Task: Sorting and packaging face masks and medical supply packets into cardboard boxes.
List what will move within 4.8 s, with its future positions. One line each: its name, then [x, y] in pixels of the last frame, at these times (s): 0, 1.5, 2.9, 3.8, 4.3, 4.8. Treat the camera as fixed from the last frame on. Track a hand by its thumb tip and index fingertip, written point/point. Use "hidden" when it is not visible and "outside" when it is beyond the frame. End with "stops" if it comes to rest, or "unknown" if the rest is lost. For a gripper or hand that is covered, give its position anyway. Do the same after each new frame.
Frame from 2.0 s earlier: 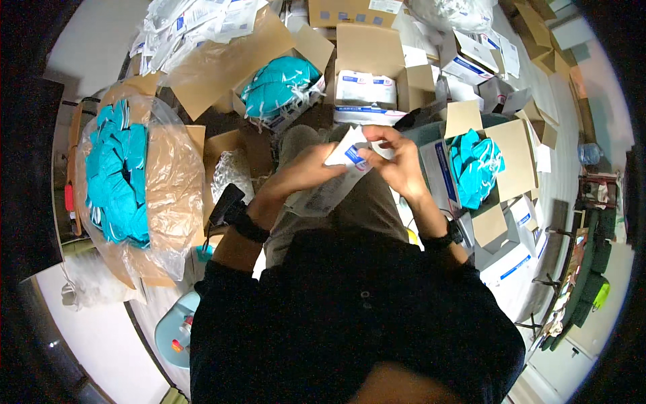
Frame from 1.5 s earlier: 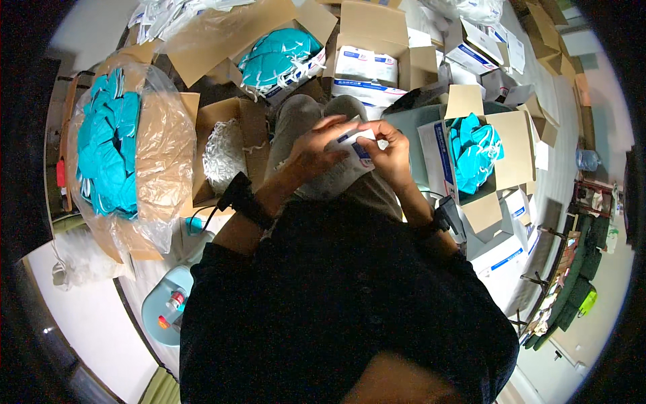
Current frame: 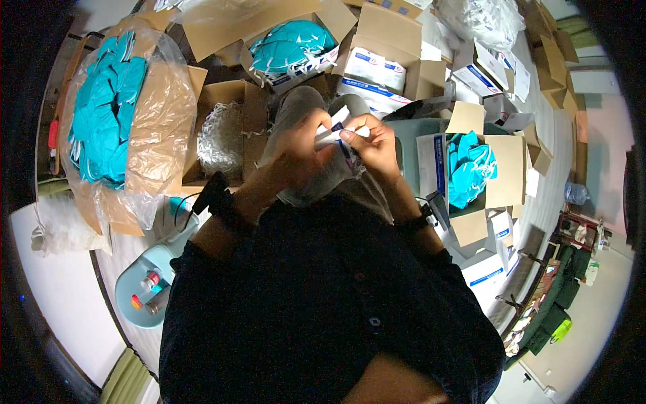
stack of white mask packets: [325, 160] [320, 178] [331, 95] [319, 32] [327, 44] [357, 46]
left hand: [332, 145]/[328, 135] [327, 151]/[320, 148] [291, 83]/[302, 86] [273, 53]/[284, 64] [277, 46]/[292, 52] [281, 39]/[289, 39]
right hand: [341, 134]/[344, 130] [329, 137]/[335, 141] [367, 110]/[368, 112] [346, 28]/[347, 30] [356, 34]/[357, 35] [382, 49]/[382, 54]

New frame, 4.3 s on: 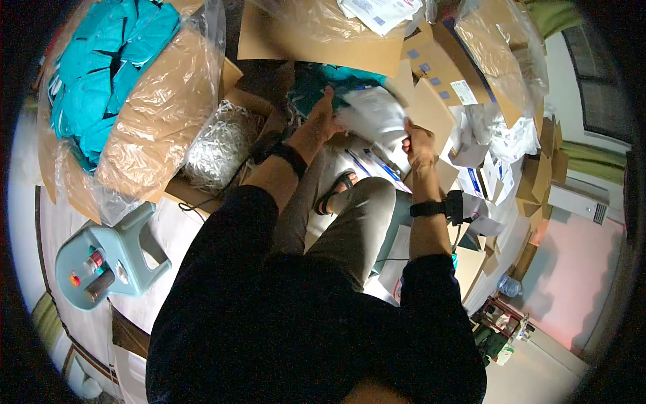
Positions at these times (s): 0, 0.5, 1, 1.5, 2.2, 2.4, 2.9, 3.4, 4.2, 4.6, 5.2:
stack of white mask packets: [376, 114] [399, 127] [417, 129] [376, 130] outside hidden hidden hidden hidden hidden hidden
stack of white mask packets: [390, 140] [390, 140] [390, 140] [390, 140] [390, 140] [390, 140] [378, 144] [442, 167] [392, 212] [369, 227] [354, 232]
left hand: [326, 85]/[334, 94] [337, 84]/[342, 84] [335, 96]/[320, 78] [365, 162]/[361, 133] outside outside outside outside [402, 201]/[399, 189] [373, 221]/[369, 213] [366, 224]/[360, 214]
right hand: [409, 122]/[410, 123] [419, 144]/[418, 149] [427, 163]/[423, 164] [401, 162]/[394, 168] [412, 166]/[406, 168] [408, 164]/[406, 164] [378, 145]/[379, 146] [437, 174]/[437, 170] [392, 211]/[396, 195] [394, 220]/[398, 218] [378, 221]/[379, 218]

